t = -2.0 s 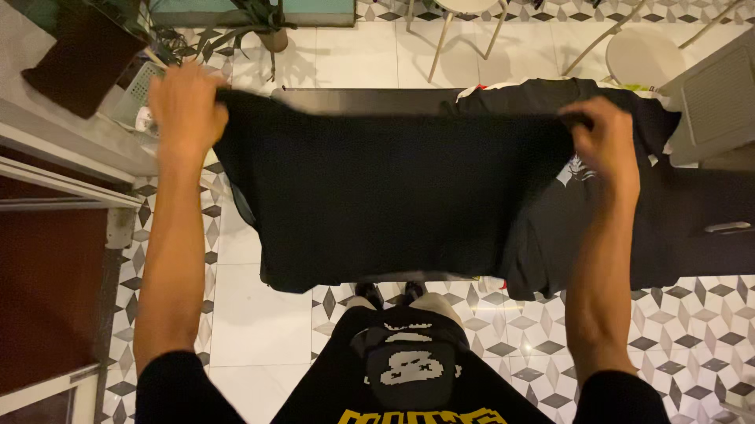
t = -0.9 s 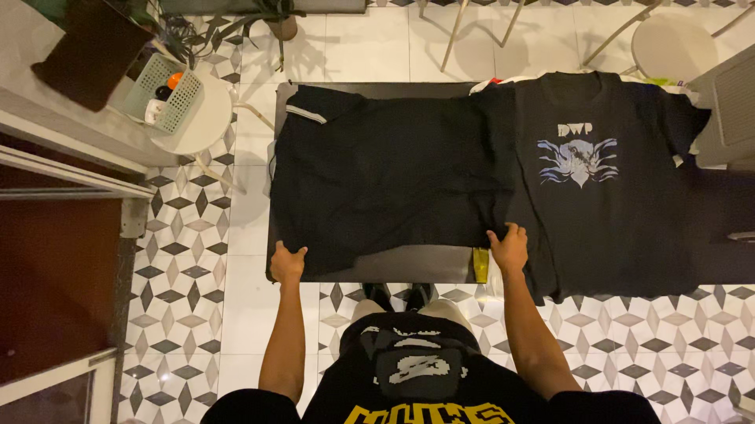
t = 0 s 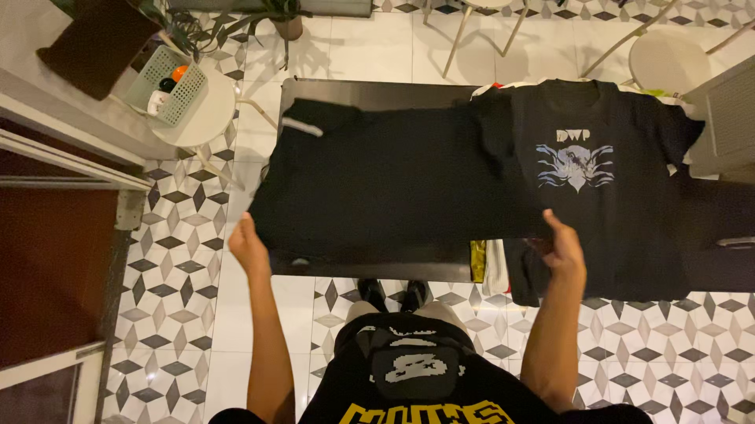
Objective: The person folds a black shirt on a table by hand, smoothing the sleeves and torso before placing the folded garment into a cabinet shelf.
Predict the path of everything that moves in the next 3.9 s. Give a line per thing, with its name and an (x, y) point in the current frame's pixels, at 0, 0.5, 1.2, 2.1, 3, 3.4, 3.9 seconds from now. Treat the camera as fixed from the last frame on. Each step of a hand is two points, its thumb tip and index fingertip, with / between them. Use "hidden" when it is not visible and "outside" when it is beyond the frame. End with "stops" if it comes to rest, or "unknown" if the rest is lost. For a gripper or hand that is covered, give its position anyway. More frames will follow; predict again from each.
black shirt with gray trim: (395, 179) (383, 159) (388, 31) (388, 154) stops
left hand: (244, 213)/(254, 233) (127, 104)/(142, 90) outside (274, 231)/(279, 242) (304, 262)/(306, 267) (304, 270)/(301, 271) (320, 277)/(315, 273)
right hand: (547, 210)/(536, 212) (662, 121)/(647, 112) (709, 33)/(697, 17) (522, 228)/(517, 213) (516, 215)/(522, 214) (516, 214)/(527, 213) (513, 211)/(516, 213)

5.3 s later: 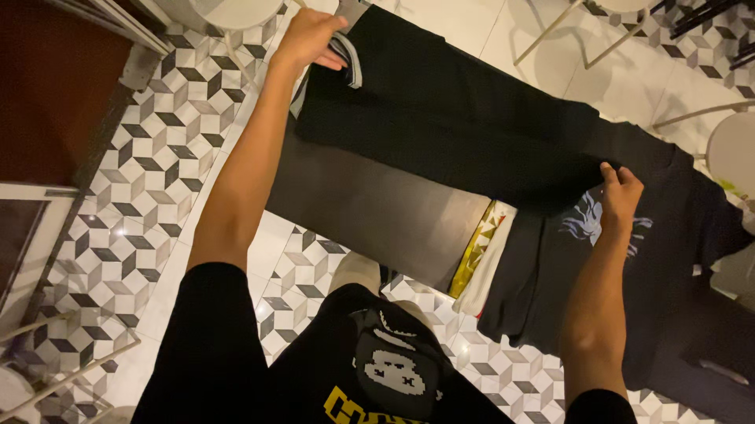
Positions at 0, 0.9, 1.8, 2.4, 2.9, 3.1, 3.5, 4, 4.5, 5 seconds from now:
left hand: (340, 20)/(342, 26) (321, 63)/(314, 73) (295, 112)/(290, 113) (364, 142)/(354, 121) (408, 176)/(410, 148) (405, 171)/(409, 145) (416, 165)/(417, 139) (399, 168)/(401, 141) (341, 153)/(336, 124) (323, 140)/(324, 109)
right hand: (604, 165)/(610, 182) (552, 178)/(559, 189) (555, 194)/(555, 213) (511, 200)/(522, 184) (492, 215)/(505, 193) (530, 216)/(553, 200) (499, 176)/(508, 158) (549, 187)/(578, 175) (535, 197)/(565, 183) (492, 186)/(517, 171)

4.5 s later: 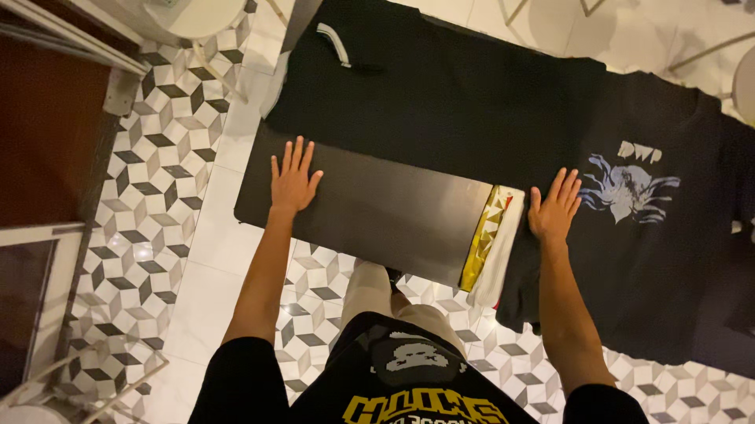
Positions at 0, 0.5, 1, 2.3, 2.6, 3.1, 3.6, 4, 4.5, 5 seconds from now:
black shirt with gray trim: (436, 99) (436, 99) (436, 99) (443, 110) (437, 107) (442, 123) (428, 102) (424, 105) (431, 113) (432, 119)
left hand: (321, 172)/(310, 142) (299, 162)/(294, 129) (290, 146)/(286, 121) (341, 22)/(341, 24) (347, 9)/(346, 9) (357, 34)/(355, 24) (330, 27)/(332, 21) (312, 109)/(311, 97) (306, 131)/(307, 124) (324, 140)/(324, 109)
right hand: (533, 189)/(565, 170) (485, 184)/(510, 164) (444, 151)/(466, 136) (385, 54)/(390, 56) (373, 64)/(377, 54) (385, 62)/(393, 53) (381, 60)/(385, 51) (367, 123)/(368, 113) (371, 139)/(368, 134) (428, 163)/(441, 146)

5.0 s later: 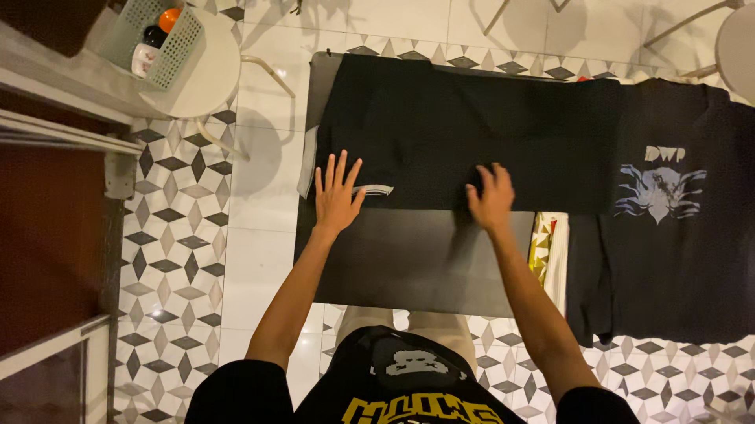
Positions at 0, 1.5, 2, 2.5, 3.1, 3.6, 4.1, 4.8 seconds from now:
black shirt with gray trim: (466, 141) (472, 177) (472, 189) (463, 188) (455, 191) (457, 187) (457, 207) (458, 206)
left hand: (364, 189)/(359, 159) (370, 227)/(365, 198) (365, 204)/(354, 183) (373, 102)/(344, 84) (366, 62)/(363, 60) (358, 80)/(360, 73) (357, 233)/(337, 224) (340, 241)/(336, 245)
right hand: (470, 186)/(481, 166) (614, 240)/(618, 238) (624, 206)/(644, 197) (576, 145)/(585, 127) (582, 146)/(589, 139) (606, 169)/(618, 163) (590, 208)/(598, 198) (581, 214)/(586, 204)

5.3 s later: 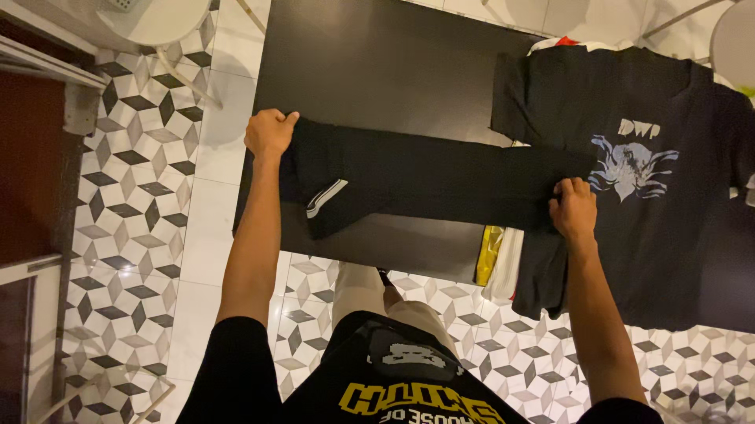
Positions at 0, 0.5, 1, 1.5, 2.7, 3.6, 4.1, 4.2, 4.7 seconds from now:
left hand: (296, 114)/(286, 126) (293, 121)/(275, 114) (373, 209)/(370, 194) (378, 212)/(372, 202) (434, 180)/(437, 162) (439, 194)/(439, 189) (414, 149)/(417, 125) (404, 152)/(406, 122) (391, 151)/(384, 119)
right hand: (554, 201)/(559, 190) (555, 209)/(560, 196) (577, 215)/(579, 207) (570, 230)/(573, 219) (586, 183)/(595, 181) (585, 220)/(593, 217) (572, 177)/(570, 166) (564, 178)/(562, 172) (580, 178)/(584, 175)

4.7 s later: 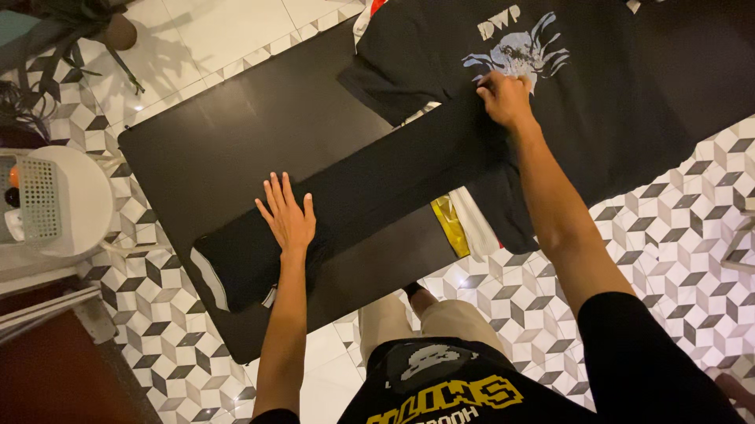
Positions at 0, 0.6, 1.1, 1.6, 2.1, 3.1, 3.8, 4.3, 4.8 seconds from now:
black shirt with gray trim: (354, 196) (346, 192) (346, 192) (318, 198) (308, 214) (308, 216) (307, 214) (296, 231) (311, 213)
left hand: (308, 194)/(282, 174) (368, 212)/(356, 182) (321, 237)/(293, 218) (293, 295)/(277, 292) (296, 321)/(296, 303) (284, 334)/(283, 317) (284, 329)/(279, 319) (246, 313)/(237, 310) (206, 242)/(197, 237)
right hand: (482, 90)/(484, 84) (439, 162)/(444, 126) (436, 146)/(448, 110) (422, 142)/(434, 106) (373, 197)/(369, 179) (312, 268)/(313, 266) (317, 260)/(328, 259) (307, 242)/(296, 251) (279, 204)/(286, 204)

